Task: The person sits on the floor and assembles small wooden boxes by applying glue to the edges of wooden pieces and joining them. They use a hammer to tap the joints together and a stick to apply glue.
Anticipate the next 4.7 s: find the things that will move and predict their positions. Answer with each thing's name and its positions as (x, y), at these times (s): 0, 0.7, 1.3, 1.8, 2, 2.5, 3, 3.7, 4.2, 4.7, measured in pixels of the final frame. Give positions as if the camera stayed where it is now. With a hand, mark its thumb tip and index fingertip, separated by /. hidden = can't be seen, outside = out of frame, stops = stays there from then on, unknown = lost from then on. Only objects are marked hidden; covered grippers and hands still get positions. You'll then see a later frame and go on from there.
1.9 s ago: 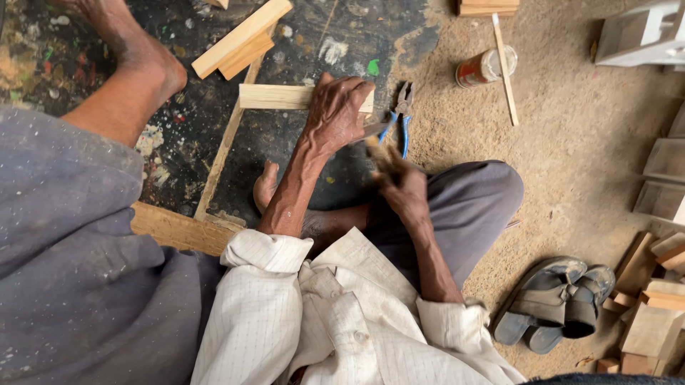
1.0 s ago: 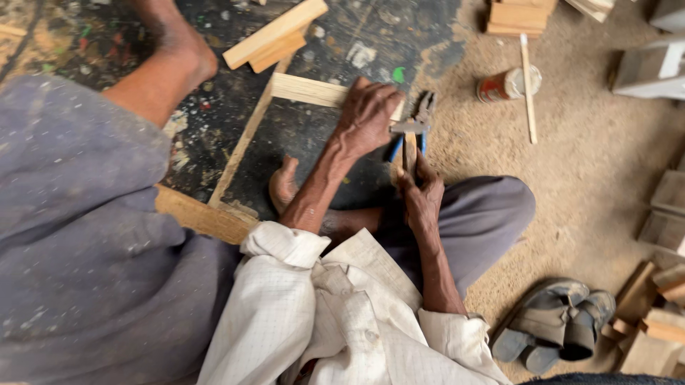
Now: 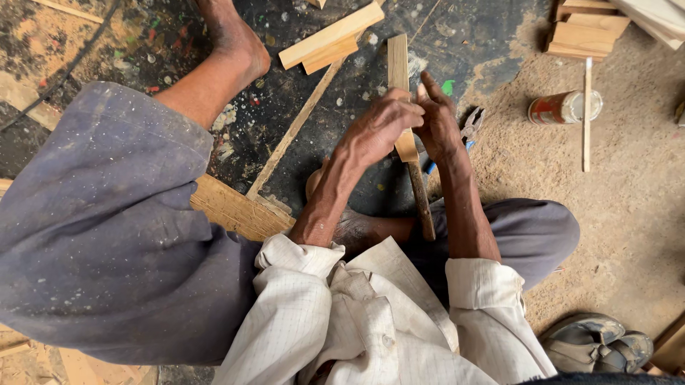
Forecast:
L-shaped pale wooden assembly: (399, 83) (357, 93) (357, 93) (347, 85) (346, 78) (399, 89) (391, 95) (371, 99) stops
short brown wooden piece: (331, 56) (329, 52) (449, 104) (459, 112) (454, 114) (444, 112) (442, 107) (441, 115) (454, 116) (459, 119)
left hand: (414, 125)/(417, 124) (317, 73)/(311, 46) (419, 120)/(418, 115) (342, 96)/(328, 76) (337, 100)/(335, 76) (360, 99)/(396, 87) (352, 112)/(385, 96) (418, 126)/(425, 95) (423, 129)/(436, 103) (424, 128)/(436, 105)
right hand: (421, 96)/(425, 74) (426, 146)/(433, 123) (425, 117)/(431, 100) (427, 124)/(449, 91) (422, 128)/(444, 93) (415, 122)/(431, 94) (413, 119)/(424, 97) (415, 123)/(423, 100) (416, 127)/(426, 105) (443, 133)/(459, 105)

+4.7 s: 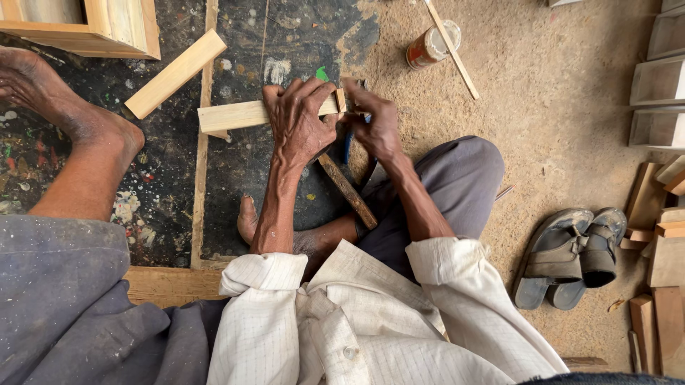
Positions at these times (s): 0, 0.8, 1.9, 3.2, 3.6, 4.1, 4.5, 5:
thin wooden glue stick: (451, 47) (502, 51) (464, 59) (398, 105) (397, 105) (395, 99) (392, 110) (395, 112)
right hand: (353, 109)/(352, 78) (518, 82)/(517, 73) (468, 64)/(470, 62) (439, 108)/(430, 102) (436, 114)/(429, 107) (431, 109)/(427, 102) (429, 116)/(423, 109) (429, 119)/(425, 113)

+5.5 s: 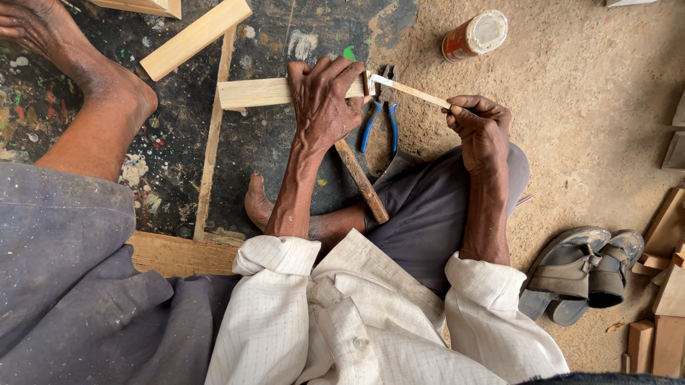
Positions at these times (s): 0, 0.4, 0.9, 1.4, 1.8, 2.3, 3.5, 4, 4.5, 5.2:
L-shaped pale wooden assembly: (284, 91) (282, 91) (282, 91) (279, 91) (276, 92) (281, 89) (272, 90) stops
short brown wooden piece: (368, 83) (367, 84) (367, 84) (367, 83) (364, 82) (366, 82) (350, 76) (347, 81) hidden hidden
thin wooden glue stick: (421, 95) (419, 96) (421, 95) (484, 56) (501, 36) (504, 42) stops
left hand: (354, 95)/(358, 68) (355, 96)/(356, 67) (355, 95)/(356, 67) (355, 93)/(355, 68) (352, 95)/(353, 68) (356, 96)/(356, 68) (347, 97)/(343, 58) stops
right hand: (455, 108)/(453, 101) (450, 110)/(447, 102) (454, 108)/(452, 100) (498, 90)/(498, 81) (508, 69)/(517, 54) (518, 85)/(553, 73) (356, 91)/(345, 60) (355, 92)/(338, 59) (350, 93)/(336, 62) (346, 89)/(338, 62)

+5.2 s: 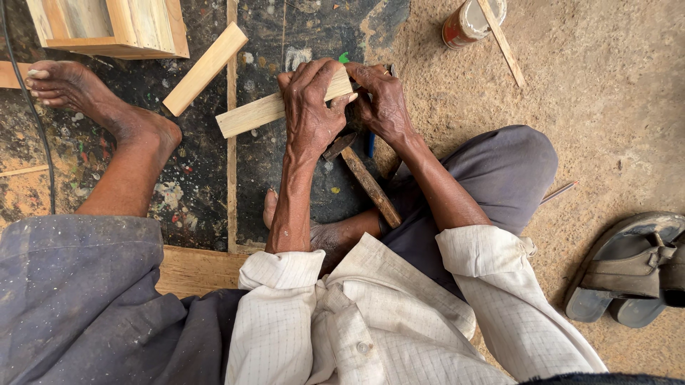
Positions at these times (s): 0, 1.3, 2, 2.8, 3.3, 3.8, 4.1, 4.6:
L-shaped pale wooden assembly: (276, 106) (273, 104) (277, 103) (278, 106) (279, 106) (274, 102) (292, 93) (292, 93)
left hand: (349, 97)/(339, 64) (363, 86)/(346, 48) (369, 83)/(357, 56) (353, 91)/(342, 58) (349, 90)/(336, 61) (357, 81)/(346, 46) (322, 57)/(318, 26) (300, 4)/outside
right hand: (354, 92)/(340, 67) (362, 86)/(351, 51) (367, 82)/(359, 54) (360, 87)/(347, 59) (348, 88)/(338, 63) (364, 87)/(352, 47) (377, 91)/(365, 55) (376, 100)/(376, 62)

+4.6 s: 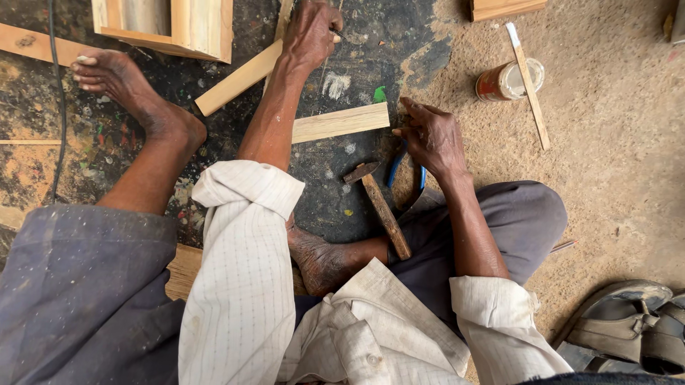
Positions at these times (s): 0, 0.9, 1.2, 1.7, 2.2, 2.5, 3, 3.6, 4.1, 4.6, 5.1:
hammer with wooden handle: (381, 209) (381, 209) (381, 209) (381, 200) (440, 171) (445, 151) (438, 135) (427, 130) (443, 136) (418, 139) (436, 118)
L-shaped pale wooden assembly: (330, 125) (330, 125) (318, 126) (317, 128) (319, 124) (320, 120) (318, 125) (318, 125) (319, 123) (316, 128) (315, 131)
left hand: (338, 30)/(342, 23) (362, 66)/(372, 63) (389, 88)/(399, 80) (388, 89)/(388, 74) (394, 91)/(390, 71) (390, 88)/(387, 68) (390, 93)/(388, 75) (387, 94)/(387, 78) (391, 105)/(391, 76) (380, 114)/(380, 85) (379, 121)/(376, 92)
right hand: (397, 133)/(404, 98) (412, 121)/(421, 87) (417, 141)/(426, 111) (378, 197)/(397, 150) (436, 180)/(467, 146) (453, 160)/(482, 127) (445, 145)/(454, 120) (436, 148)/(442, 121) (441, 151)/(466, 121) (412, 143)/(425, 106) (385, 119)/(378, 90)

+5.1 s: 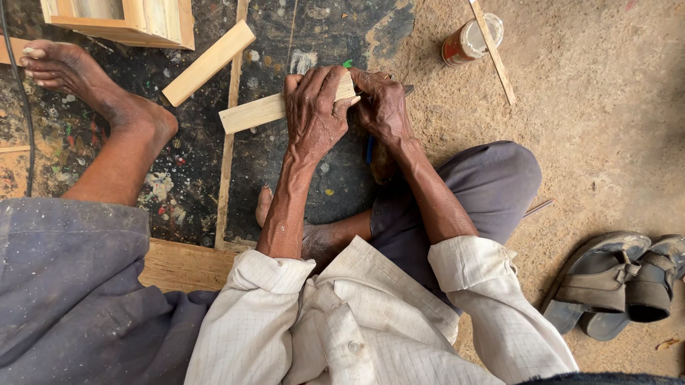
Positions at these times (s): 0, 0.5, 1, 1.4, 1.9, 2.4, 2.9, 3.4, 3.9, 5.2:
hammer with wooden handle: (407, 91) (407, 91) (414, 112) (432, 93) (422, 93) (430, 103) (427, 105) (393, 132) hidden hidden
L-shaped pale wooden assembly: (278, 107) (280, 105) (298, 93) (303, 88) (306, 88) (305, 89) (302, 90) (299, 90) (283, 104) (271, 114)
left hand: (351, 99)/(344, 68) (351, 98)/(344, 66) (365, 86)/(356, 54) (368, 84)/(363, 52) (366, 81)/(365, 50) (366, 88)/(363, 52) (361, 85)/(361, 55) (359, 86)/(358, 53) (342, 96)/(344, 65) (339, 106)/(335, 74)
right hand: (357, 97)/(345, 66) (355, 93)/(346, 64) (402, 134)/(427, 92) (426, 128)/(447, 93) (421, 119)/(427, 98) (429, 129)/(447, 102) (425, 132)/(442, 103) (403, 153)/(414, 114) (351, 93)/(341, 65) (353, 107)/(339, 70)

